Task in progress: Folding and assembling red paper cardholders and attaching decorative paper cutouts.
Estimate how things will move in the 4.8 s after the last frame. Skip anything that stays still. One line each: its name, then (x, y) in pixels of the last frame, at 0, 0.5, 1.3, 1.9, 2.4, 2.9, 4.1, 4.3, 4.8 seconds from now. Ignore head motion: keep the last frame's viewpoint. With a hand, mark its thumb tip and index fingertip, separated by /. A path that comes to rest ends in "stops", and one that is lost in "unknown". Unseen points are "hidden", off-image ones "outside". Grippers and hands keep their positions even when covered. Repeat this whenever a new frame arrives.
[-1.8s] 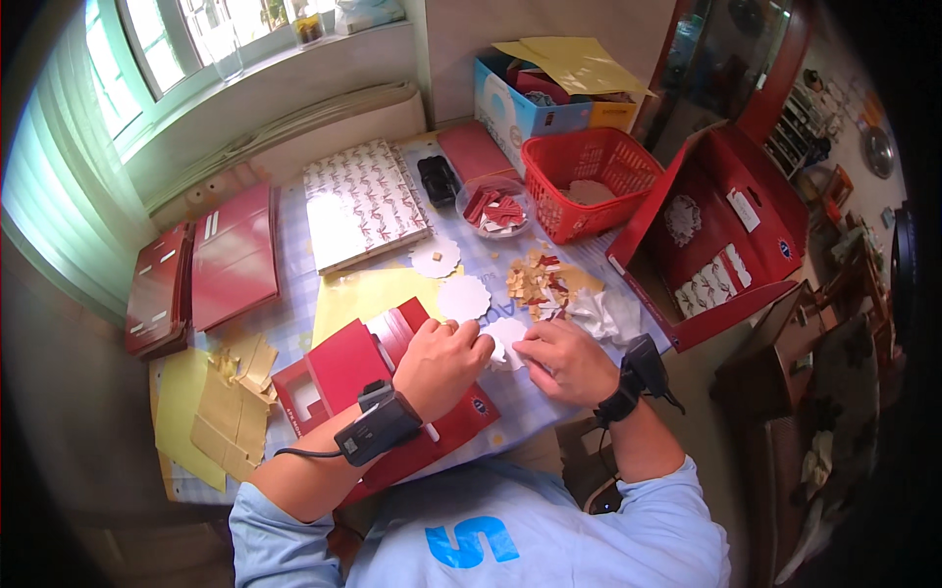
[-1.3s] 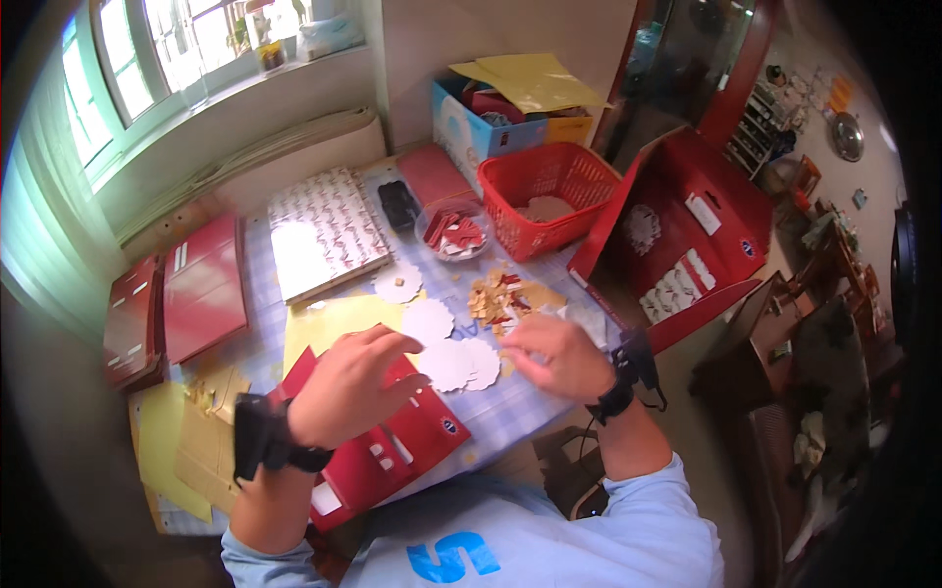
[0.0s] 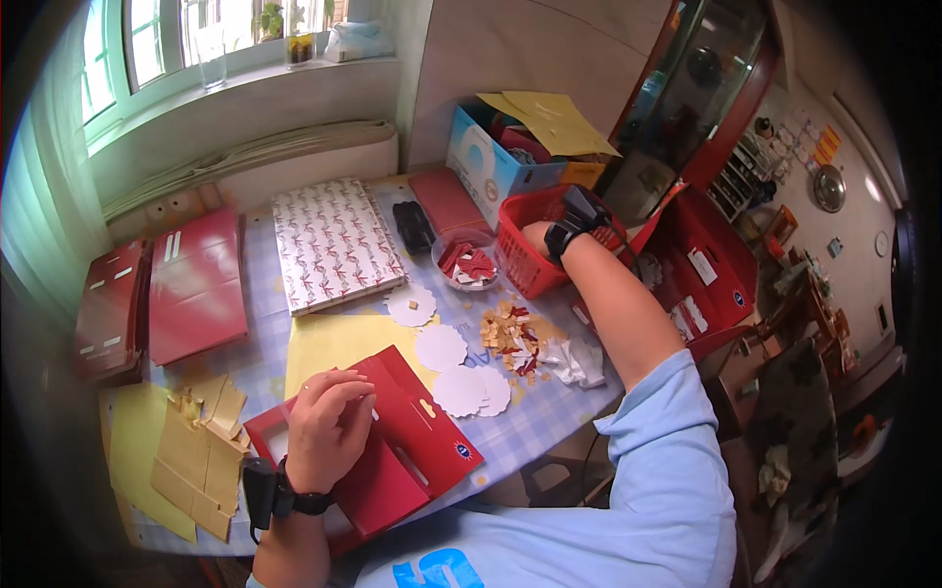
patterned scalloped paper cutout: hidden hidden (393, 364) (374, 383) stops
left hand: (368, 402)/(368, 390) (365, 397)/(365, 389) (374, 399)/(392, 390) (357, 400)/(356, 390) (382, 417)/(374, 370) (379, 413)/(375, 374) (375, 398)/(377, 370) stops
right hand: (521, 261)/(524, 255) (532, 257)/(528, 231) (401, 415)/(395, 341) (392, 420)/(374, 364) (398, 429)/(370, 347) (396, 426)/(368, 349) (394, 425)/(370, 344) (394, 422)/(371, 344) (400, 423)/(368, 351)

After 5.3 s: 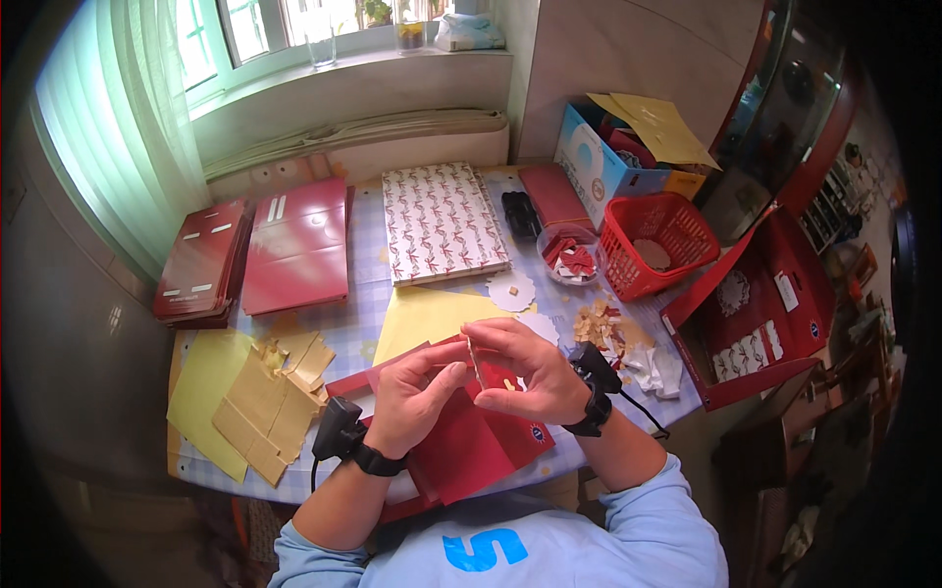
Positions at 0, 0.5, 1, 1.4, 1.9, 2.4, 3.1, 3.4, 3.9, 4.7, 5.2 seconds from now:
patterned scalloped paper cutout: (475, 362) (476, 362) (471, 361) (460, 352) (453, 357) (447, 356) stops
left hand: (461, 372)/(467, 345) (464, 378)/(470, 353) (461, 378)/(456, 336) (442, 368)/(437, 340) (475, 382)/(465, 343) (471, 375)/(458, 338) (473, 378)/(456, 333) (472, 378)/(454, 331) (474, 379)/(454, 328) stops

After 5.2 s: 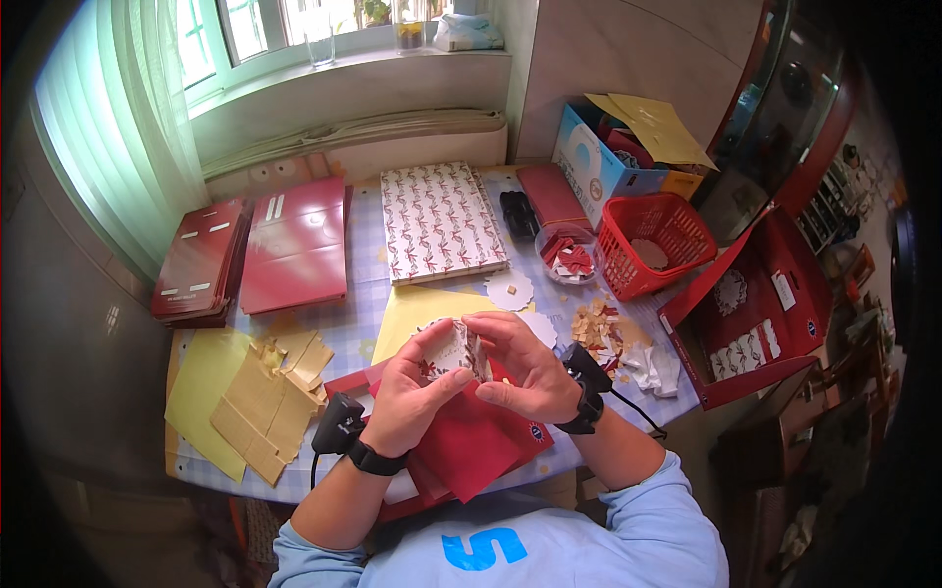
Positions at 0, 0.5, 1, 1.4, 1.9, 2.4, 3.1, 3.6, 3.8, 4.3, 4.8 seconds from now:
tan sheet of adhesive pads: (268, 407) (268, 407) (268, 407) (268, 407) (268, 407) (268, 407) (268, 407) (268, 407) (268, 407) (268, 407) (242, 406)
patterned scalloped paper cutout: (445, 350) (443, 352) (442, 354) (444, 359) (416, 323) (410, 288) (374, 308) (361, 328) stops
patterned scalloped paper cutout: (480, 357) (480, 359) (480, 358) (472, 360) (525, 294) (468, 297) (419, 309) stops
patterned scalloped paper cutout: hidden hidden hidden hidden (537, 293) (473, 297) (464, 306) stops
left hand: (467, 374)/(452, 321) (464, 372)/(453, 325) (461, 372)/(454, 330) (458, 382)/(464, 367) (401, 335)/(410, 339) (387, 304)/(383, 308) (360, 341)/(377, 335) (252, 361)/(254, 345) (224, 421)/(216, 405) (245, 421)/(210, 394) (215, 423)/(209, 402)
right hand: (481, 392)/(471, 323) (476, 390)/(474, 322) (472, 387)/(476, 323) (473, 389)/(466, 336) (551, 302)/(550, 299) (476, 282)/(479, 278) (481, 287)/(489, 278) (508, 320)/(510, 304) (514, 384)/(507, 365) (485, 426)/(477, 409) (476, 435)/(470, 419)

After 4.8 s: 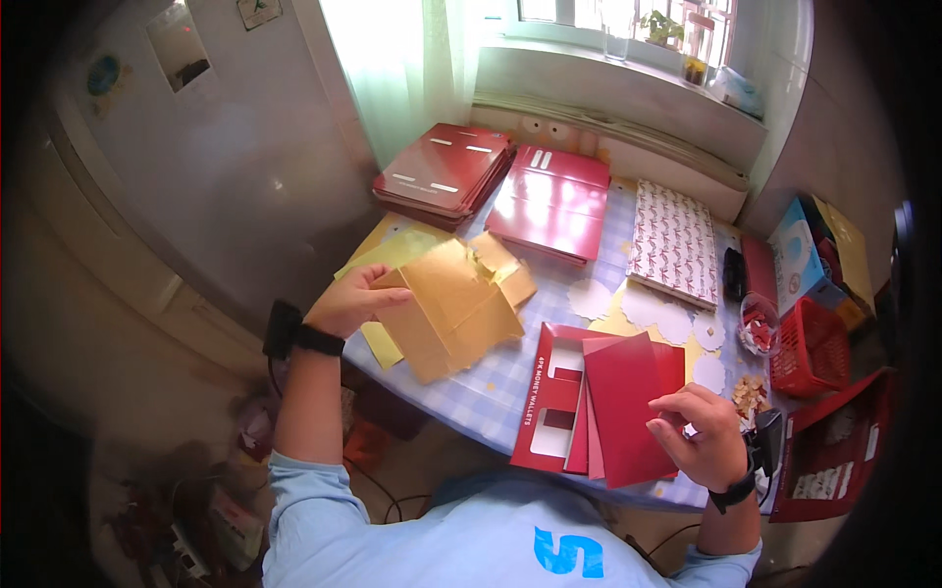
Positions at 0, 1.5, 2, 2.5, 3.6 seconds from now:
tan sheet of adhesive pads: (453, 304) (554, 348) (559, 345) (553, 333) (500, 282)
small tan adhesive square: hidden hidden hidden (676, 367) (637, 315)
left hand: (408, 304)/(406, 285) (583, 387)/(579, 355) (598, 381)/(593, 356) (584, 367)/(571, 336) (521, 310)/(497, 273)
right hand: (653, 426)/(658, 410) (619, 394)/(633, 382) (620, 399)/(631, 391) (681, 374)/(696, 366) (640, 310)/(643, 310)

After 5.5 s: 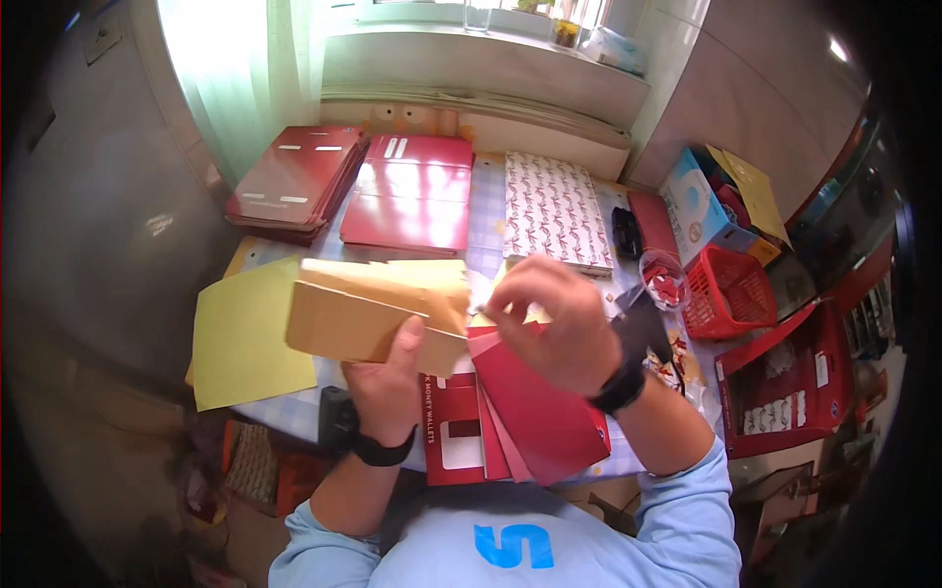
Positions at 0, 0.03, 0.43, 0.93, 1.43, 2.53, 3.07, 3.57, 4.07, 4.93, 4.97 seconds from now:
tan sheet of adhesive pads: (378, 316) (369, 313) (335, 305) (330, 310) (333, 309) (416, 317) (393, 287) (396, 281) (403, 284) (481, 317) (481, 318)
small tan adhesive square: (481, 309) (491, 297) (487, 290) (470, 294) (470, 296) hidden hidden hidden hidden hidden hidden
small tan adhesive square: hidden hidden hidden hidden hidden (477, 343) (611, 278) (567, 297) (563, 297) hidden hidden
left hand: (413, 324)/(394, 296) (403, 322)/(381, 293) (360, 315)/(331, 285) (356, 320)/(322, 289) (364, 321)/(327, 290) (457, 336)/(448, 312) (418, 300)/(414, 270) (407, 297)/(398, 265) (412, 301)/(407, 271) (510, 344)/(511, 318) (508, 344)/(509, 318)
right hand: (497, 314)/(497, 304) (505, 301)/(506, 289) (488, 290)/(495, 290) (470, 294)/(479, 295) (470, 295)/(480, 291) (488, 345)/(490, 333) (610, 281)/(611, 281) (565, 299)/(568, 299) (563, 300)/(578, 300) (539, 348)/(547, 333) (539, 349)/(547, 334)

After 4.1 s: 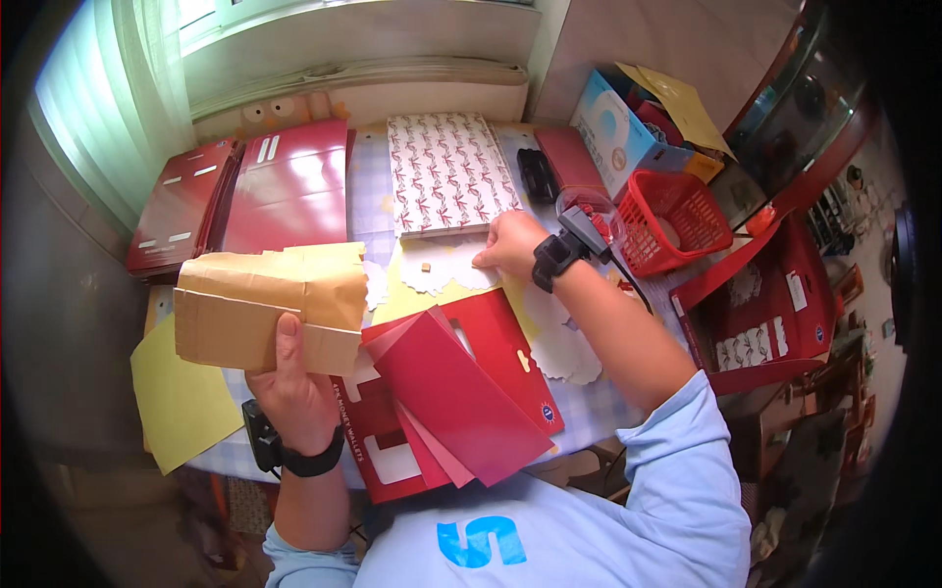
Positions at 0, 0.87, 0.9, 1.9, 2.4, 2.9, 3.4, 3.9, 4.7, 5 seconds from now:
tan sheet of adhesive pads: (271, 309) (352, 328) (353, 329) (336, 294) (330, 301) (348, 303) (401, 332) (392, 325) (346, 320) (347, 320)
small tan adhesive square: hidden hidden hidden (577, 303) (541, 306) (539, 302) hidden hidden (550, 306) (550, 306)
small tan adhesive square: hidden hidden hidden (344, 296) (337, 304) (361, 303) (441, 335) (487, 329) (551, 353) (548, 352)
left hand: (283, 325)/(273, 293) (397, 348)/(393, 317) (395, 348)/(391, 318) (335, 305)/(328, 273) (324, 313)/(318, 278) (343, 319)/(343, 286) (411, 350)/(416, 316) (402, 337)/(405, 315) (330, 330)/(338, 297) (331, 334)/(339, 299)
right hand: (477, 266)/(495, 261) (429, 348)/(431, 331) (429, 348)/(431, 332) (591, 299)/(592, 299) (547, 305)/(552, 301) (548, 301)/(562, 293) (488, 368)/(492, 350) (506, 338)/(517, 327) (554, 354)/(558, 350) (554, 350)/(568, 335)

